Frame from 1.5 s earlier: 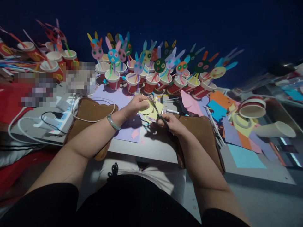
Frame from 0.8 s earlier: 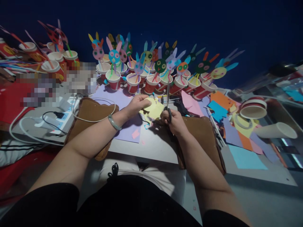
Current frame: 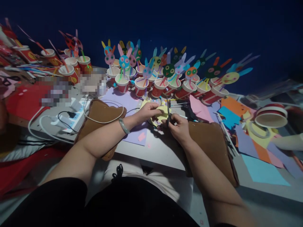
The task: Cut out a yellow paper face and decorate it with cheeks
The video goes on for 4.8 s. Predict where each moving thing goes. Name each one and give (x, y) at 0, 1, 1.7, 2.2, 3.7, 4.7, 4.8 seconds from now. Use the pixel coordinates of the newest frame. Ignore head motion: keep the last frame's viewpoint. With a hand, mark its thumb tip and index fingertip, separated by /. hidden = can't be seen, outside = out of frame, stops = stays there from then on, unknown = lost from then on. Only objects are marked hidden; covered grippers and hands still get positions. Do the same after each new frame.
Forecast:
black-handled scissors: (169, 113) (171, 115) (179, 112) (175, 111) (170, 112) (166, 114) (166, 113)
yellow paper oval: (160, 110) (160, 109) (154, 103) (159, 109) (161, 113) (156, 105) (156, 104)
left hand: (164, 112)/(160, 115) (163, 112)/(159, 113) (157, 103)/(152, 106) (164, 111)/(158, 114) (164, 116)/(159, 115) (158, 106)/(157, 107) (159, 105)/(156, 107)
right hand: (161, 119)/(173, 125) (161, 120)/(171, 125) (167, 114)/(172, 121) (165, 114)/(168, 121) (160, 118)/(166, 122) (159, 122)/(165, 124) (160, 122)/(166, 124)

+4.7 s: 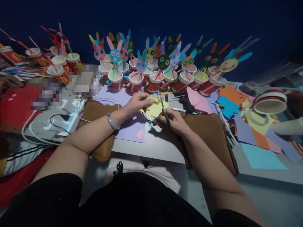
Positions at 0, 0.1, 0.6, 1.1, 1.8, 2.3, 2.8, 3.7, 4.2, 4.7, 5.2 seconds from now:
black-handled scissors: (163, 109) (163, 108) (160, 110) (160, 110) (160, 110) (159, 110) (159, 110) (159, 110) (159, 109) (173, 103) (174, 102)
left hand: (154, 102)/(153, 103) (155, 101)/(152, 103) (156, 101)/(152, 103) (157, 101)/(151, 105) (156, 101)/(151, 103) (156, 101)/(151, 104) (157, 101)/(152, 103) (156, 101)/(151, 104) (156, 101)/(151, 104) (150, 99)/(154, 100) (152, 93)/(153, 98)
right hand: (156, 119)/(163, 119) (157, 118)/(163, 119) (154, 121)/(160, 122) (154, 120)/(161, 123) (155, 120)/(161, 124) (155, 120)/(160, 124) (155, 120)/(159, 124) (155, 120)/(161, 124) (154, 120)/(159, 124) (163, 109)/(168, 117) (165, 106)/(170, 115)

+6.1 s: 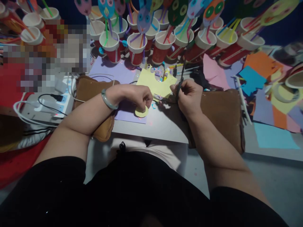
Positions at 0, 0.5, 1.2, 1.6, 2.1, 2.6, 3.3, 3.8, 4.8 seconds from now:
black-handled scissors: (181, 82) (181, 81) (182, 77) (181, 76) (180, 76) (179, 76) (179, 76) (177, 79) (176, 80)
yellow paper oval: (142, 112) (139, 110) (135, 107) stops
small yellow paper scrap: (163, 99) (163, 99) hidden hidden hidden hidden hidden (163, 88) (165, 85)
left hand: (141, 110)/(147, 110) (137, 112)/(139, 113) (151, 83)/(152, 84) (149, 86)/(152, 84) (154, 102)/(158, 99) (156, 97)/(156, 98) (155, 94)/(156, 96) (160, 86)/(158, 82) (160, 89)/(161, 84)
right hand: (168, 84)/(180, 93) (169, 83)/(180, 92) (170, 84)/(182, 92) (169, 84)/(181, 92) (167, 84)/(180, 92) (167, 84)/(180, 92) (167, 85)/(179, 92) (167, 85)/(174, 93) (168, 90)/(174, 95)

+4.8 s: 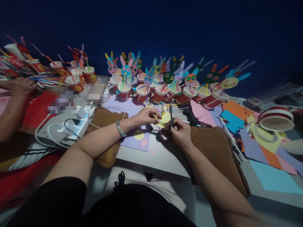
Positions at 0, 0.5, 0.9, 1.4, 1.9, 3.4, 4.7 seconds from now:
black-handled scissors: (171, 117) (175, 116) (176, 118) (175, 119) (179, 117) (179, 117) (169, 119)
left hand: (159, 123)/(160, 119) (160, 118)/(158, 118) (160, 113)/(157, 117) (160, 120)/(157, 118) (148, 121)/(149, 118) (158, 129)/(158, 129) (164, 124)/(161, 122)
right hand: (166, 124)/(171, 129) (168, 123)/(173, 127) (168, 121)/(173, 126) (165, 122)/(172, 126) (169, 118)/(175, 124) (169, 120)/(173, 124) (161, 127)/(164, 127)

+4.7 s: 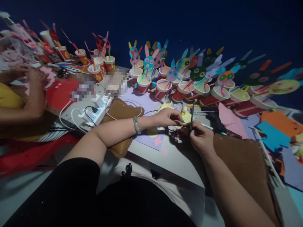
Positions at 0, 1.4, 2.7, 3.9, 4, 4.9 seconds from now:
black-handled scissors: (192, 121) (190, 120) (191, 120) (195, 119) (195, 119) (199, 122)
small yellow paper scrap: (182, 125) (184, 124) (184, 122) (187, 119) (187, 119) (189, 120)
left hand: (184, 126)/(180, 123) (181, 126)/(179, 124) (180, 124)/(178, 123) (181, 123)/(176, 123) (180, 124)/(176, 124) (189, 120)/(180, 125)

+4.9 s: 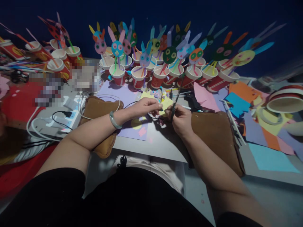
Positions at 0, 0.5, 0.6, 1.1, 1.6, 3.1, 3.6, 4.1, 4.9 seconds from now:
large jagged yellow paper sheet: (152, 99) (152, 99) (152, 99) (152, 99) (152, 99) (155, 105) (158, 112) (155, 109) (162, 111)
left hand: (165, 106)/(159, 111) (160, 112)/(156, 113) (160, 112)/(157, 112) (160, 111)/(158, 113) (155, 110)/(160, 110) (144, 101)/(147, 98) (149, 106)/(151, 108) (146, 100)/(148, 100) (157, 99)/(158, 99)
right hand: (162, 111)/(168, 113) (160, 112)/(167, 115) (161, 111)/(167, 116) (161, 111)/(167, 115) (161, 110)/(168, 115) (166, 107)/(171, 112) (167, 107)/(172, 111) (162, 110)/(167, 114) (170, 107)/(174, 111)

